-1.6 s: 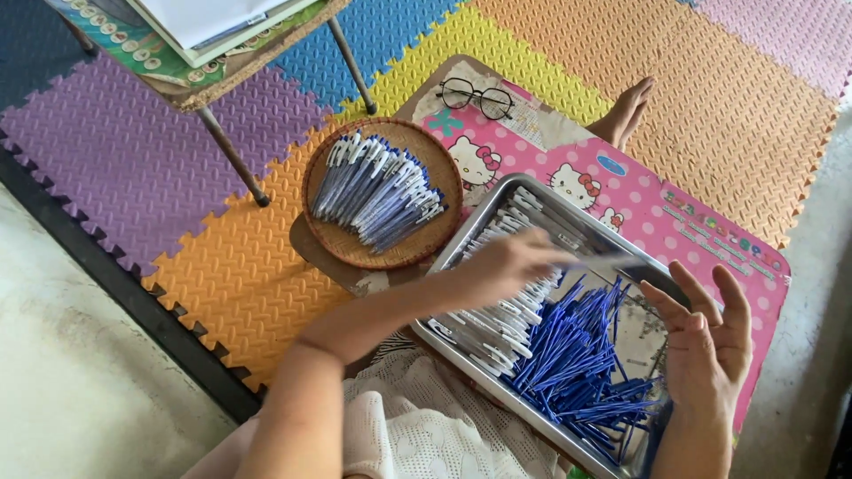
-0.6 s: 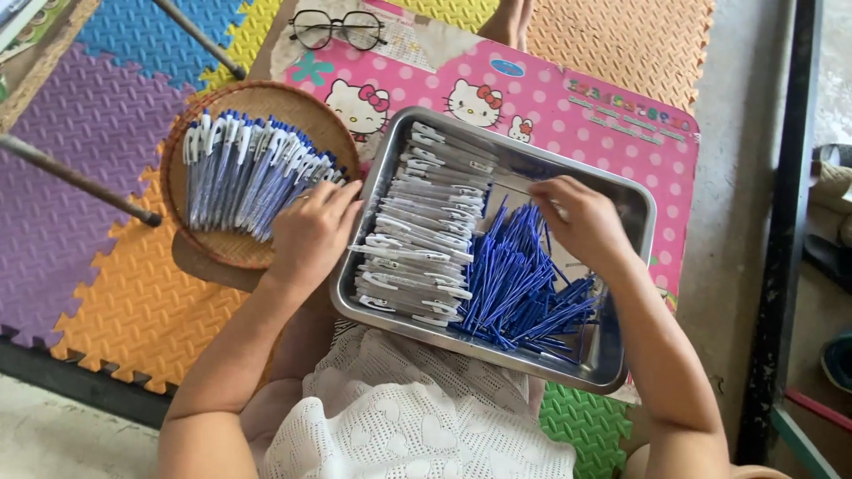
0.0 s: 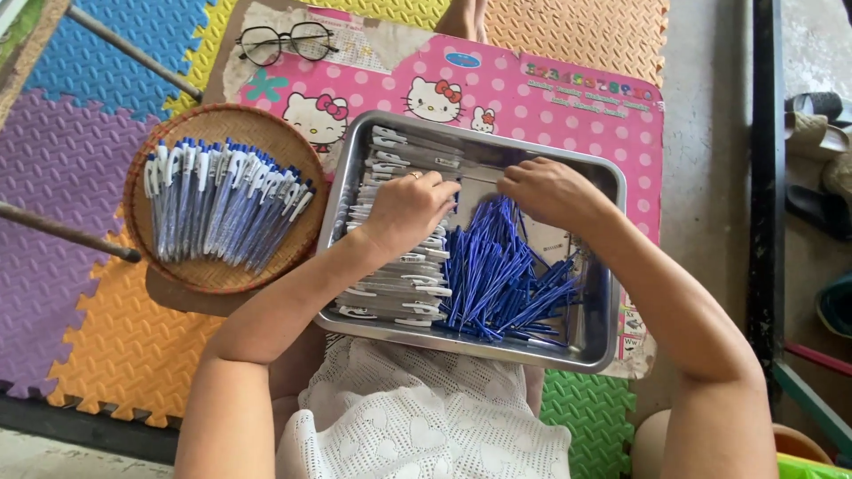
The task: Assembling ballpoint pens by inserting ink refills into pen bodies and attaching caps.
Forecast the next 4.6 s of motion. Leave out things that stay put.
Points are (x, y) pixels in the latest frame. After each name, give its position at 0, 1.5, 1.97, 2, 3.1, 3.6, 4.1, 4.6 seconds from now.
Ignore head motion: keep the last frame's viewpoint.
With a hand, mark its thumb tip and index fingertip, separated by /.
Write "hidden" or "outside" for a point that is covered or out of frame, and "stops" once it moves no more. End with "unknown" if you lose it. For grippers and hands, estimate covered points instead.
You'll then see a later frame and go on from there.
blue ink refill: hidden (651, 299) (596, 289) (596, 289) (551, 273) (535, 292) (564, 196) hidden
clear pen body with white clip: hidden hidden hidden hidden hidden (435, 287) (501, 219) (445, 155)
left hand: (447, 205)/(450, 191) (538, 267)/(551, 254) (524, 272)/(536, 260) (523, 272)/(535, 261) (441, 297)/(446, 285) (455, 289)/(465, 280) (512, 230)/(524, 206) (444, 155)/(453, 131)
right hand: (509, 189)/(508, 190) (704, 316)/(692, 303) (645, 307)/(634, 297) (643, 306)/(631, 296) (574, 275)/(565, 260) (561, 294)/(546, 288) (554, 200)/(552, 184) (534, 163)/(523, 141)

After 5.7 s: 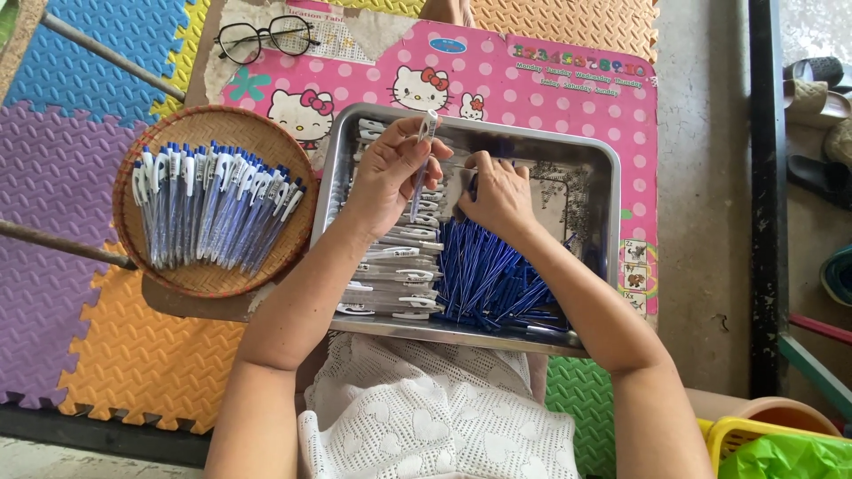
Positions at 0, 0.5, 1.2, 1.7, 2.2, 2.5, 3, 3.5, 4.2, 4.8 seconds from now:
clear pen body with white clip: (421, 162) (421, 164) (440, 163) (447, 172) (445, 169) (438, 165) (477, 194) (478, 201) (498, 185) (487, 190)
blue pen plunger cap: hidden (476, 179) (491, 183) (501, 169) (490, 190) (493, 182) (540, 166) (524, 177) (530, 159) (517, 161)
left hand: (421, 145)/(431, 122) (423, 146)/(433, 122) (460, 178)/(460, 152) (470, 192)/(467, 174) (474, 185)/(469, 177) (465, 183)/(463, 180) (482, 212)/(501, 193) (481, 216)/(501, 200) (488, 209)/(504, 207) (487, 212)/(500, 201)
right hand: (465, 195)/(471, 166) (474, 191)/(477, 159) (489, 190)/(498, 157) (499, 174)/(492, 157) (483, 195)/(474, 174) (499, 197)/(492, 172) (575, 160)/(558, 154) (545, 167)/(531, 162) (532, 168)/(526, 133) (521, 175)/(518, 132)

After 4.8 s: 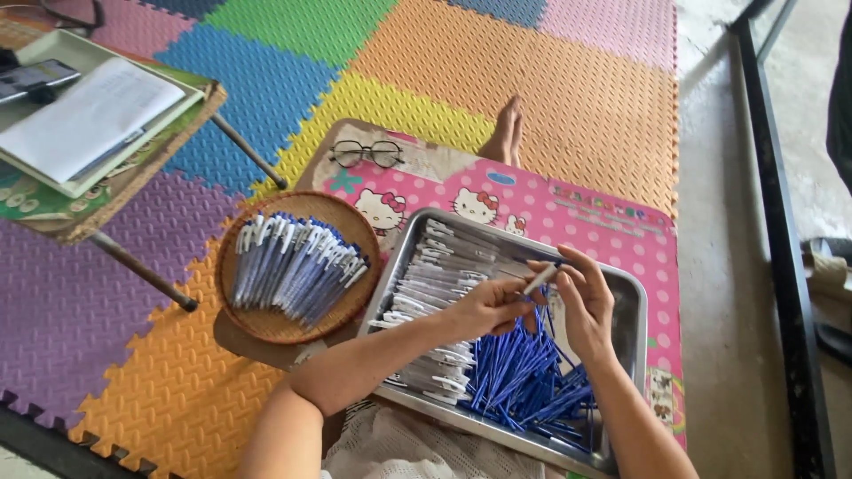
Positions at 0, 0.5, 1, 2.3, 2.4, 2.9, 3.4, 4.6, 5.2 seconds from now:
clear pen body with white clip: (531, 286) (543, 297) (541, 296) (541, 299) (542, 297) (546, 286) (551, 282) (536, 289) (541, 297)
blue pen plunger cap: (559, 265) (572, 275) hidden (570, 280) (570, 277) (565, 268) hidden hidden (561, 282)
left hand: (528, 306)/(541, 299) (537, 323)/(553, 316) (534, 314)/(549, 309) (532, 319)/(549, 318) (532, 316)/(547, 316) (539, 317)/(547, 302) (543, 313)/(558, 307) (535, 302)/(555, 284) (534, 314)/(551, 291)
right hand: (562, 276)/(561, 244) (582, 275)/(571, 264) (566, 271)/(563, 270) (575, 276)/(569, 276) (579, 272)/(571, 272) (524, 298)/(525, 266) (571, 273)/(564, 250) (565, 270)/(525, 276) (581, 273)/(536, 289)

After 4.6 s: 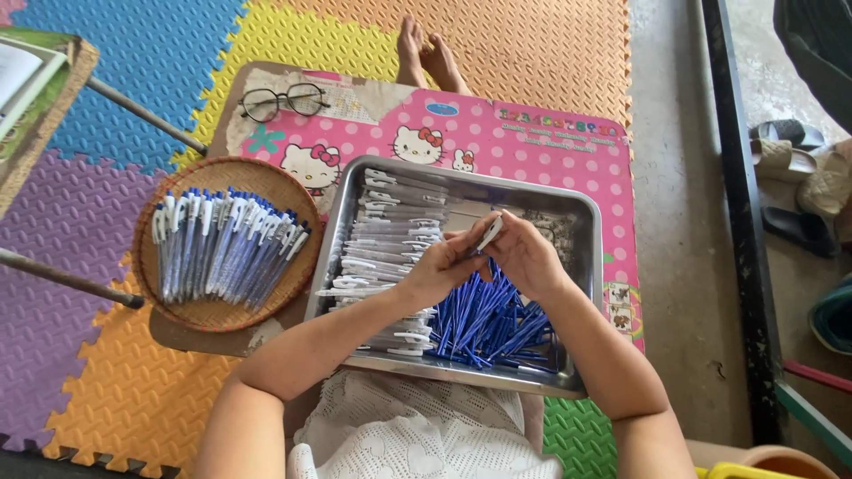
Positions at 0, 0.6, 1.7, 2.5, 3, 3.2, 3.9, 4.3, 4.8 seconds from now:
blue pen plunger cap: hidden (510, 227) (511, 224) (511, 207) (513, 211) (514, 212) (517, 218) (517, 226) (512, 212)
left hand: (485, 253)/(503, 231) (487, 264)/(502, 238) (490, 261)/(505, 224) (486, 259)/(499, 225) (490, 261)/(488, 272) (493, 265)/(485, 280) (490, 266)/(506, 253) (491, 261)/(506, 248) (487, 261)/(505, 236)
right hand: (512, 214)/(472, 227) (530, 214)/(486, 238) (522, 213)/(484, 249) (480, 243)/(479, 232) (513, 208)/(483, 249) (520, 212)/(486, 244) (485, 254)/(480, 245) (523, 214)/(494, 269) (482, 249)/(470, 227)

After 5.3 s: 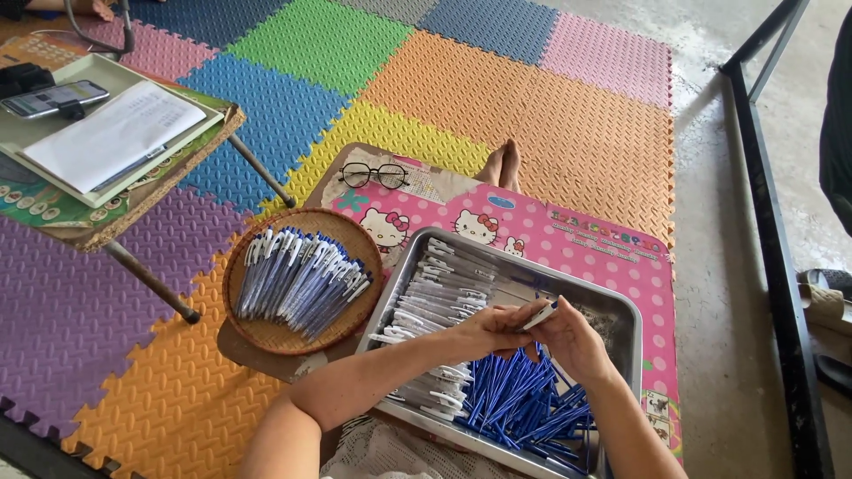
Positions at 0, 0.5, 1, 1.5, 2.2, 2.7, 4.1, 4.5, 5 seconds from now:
clear pen body with white clip: (534, 319) (532, 317) (536, 315) (532, 316) (532, 318) (542, 320) (541, 317) (538, 311) (350, 240)
left hand: (524, 337)/(545, 307) (527, 341)/(549, 302) (526, 341)/(550, 310) (527, 337)/(535, 340) (531, 336)/(543, 337) (537, 338)/(541, 340) (535, 344)/(530, 343) (527, 339)/(531, 336) (351, 251)/(349, 228)
right hand: (569, 297)/(519, 313) (551, 308)/(519, 305) (523, 326)/(518, 310) (560, 294)/(525, 313) (568, 293)/(516, 323) (566, 293)/(540, 334) (568, 292)/(537, 315) (527, 318)/(522, 311) (596, 286)/(590, 253)

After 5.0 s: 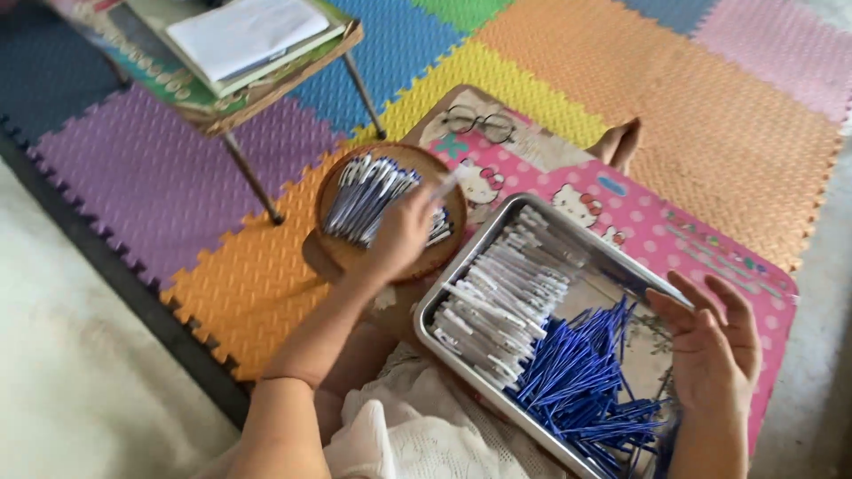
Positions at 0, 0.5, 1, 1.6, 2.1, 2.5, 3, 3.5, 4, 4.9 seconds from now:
clear pen body with white clip: (437, 194) (366, 188) hidden hidden hidden hidden hidden hidden hidden hidden
blue ink refill: hidden hidden hidden (609, 315) (696, 330) (680, 325) (684, 309) (685, 305) (690, 320) (651, 297)
left hand: (436, 205)/(440, 182) (390, 204)/(382, 169) (571, 294)/(588, 278) (579, 285)/(592, 277) (610, 327)/(618, 325) (614, 330)/(619, 324) (632, 307)/(632, 299) (623, 301)/(628, 290) (613, 297)/(621, 285) (627, 294)/(635, 286)
right hand: (706, 316)/(710, 277) (681, 298)/(683, 266) (569, 303)/(580, 309) (599, 315)/(599, 313) (762, 296)/(741, 300) (753, 294)/(722, 303) (765, 300)/(735, 301) (671, 301)/(670, 302) (705, 325)/(687, 315) (665, 301)/(646, 289)

